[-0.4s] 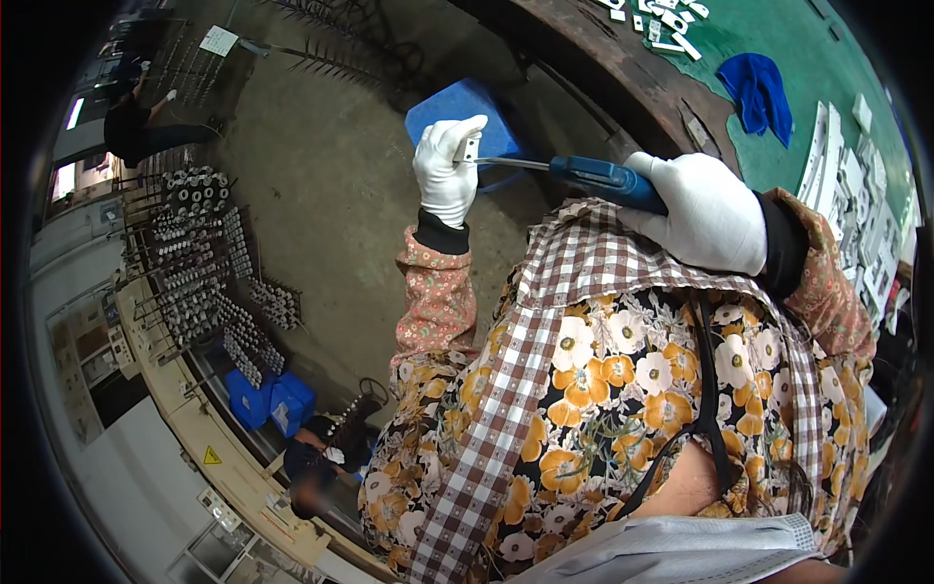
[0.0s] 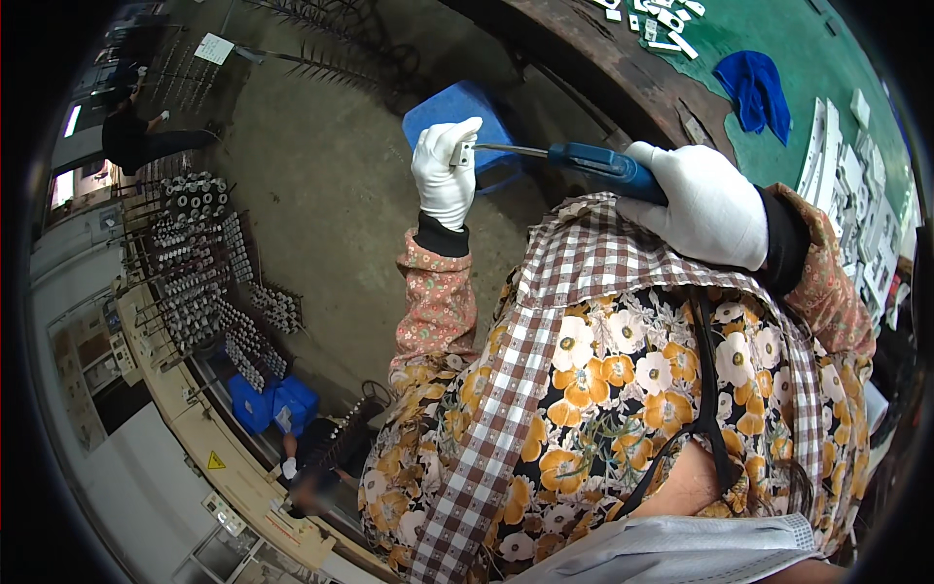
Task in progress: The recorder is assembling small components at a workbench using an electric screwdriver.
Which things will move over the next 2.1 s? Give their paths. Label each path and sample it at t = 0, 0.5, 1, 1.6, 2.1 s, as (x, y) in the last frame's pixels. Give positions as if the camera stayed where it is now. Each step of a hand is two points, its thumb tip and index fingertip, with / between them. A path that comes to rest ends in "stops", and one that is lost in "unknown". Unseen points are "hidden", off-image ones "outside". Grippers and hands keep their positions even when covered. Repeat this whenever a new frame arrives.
blue-handled screwdriver tool: (594, 164) (588, 171) (582, 180) (618, 191) (634, 193)
small silver metal block with holes: (464, 153) (462, 147) (442, 158) (469, 140) (491, 123)
left hand: (467, 141)/(474, 123) (477, 130)/(477, 114) (410, 134)/(412, 127) (449, 108)/(448, 95) (474, 89)/(481, 75)

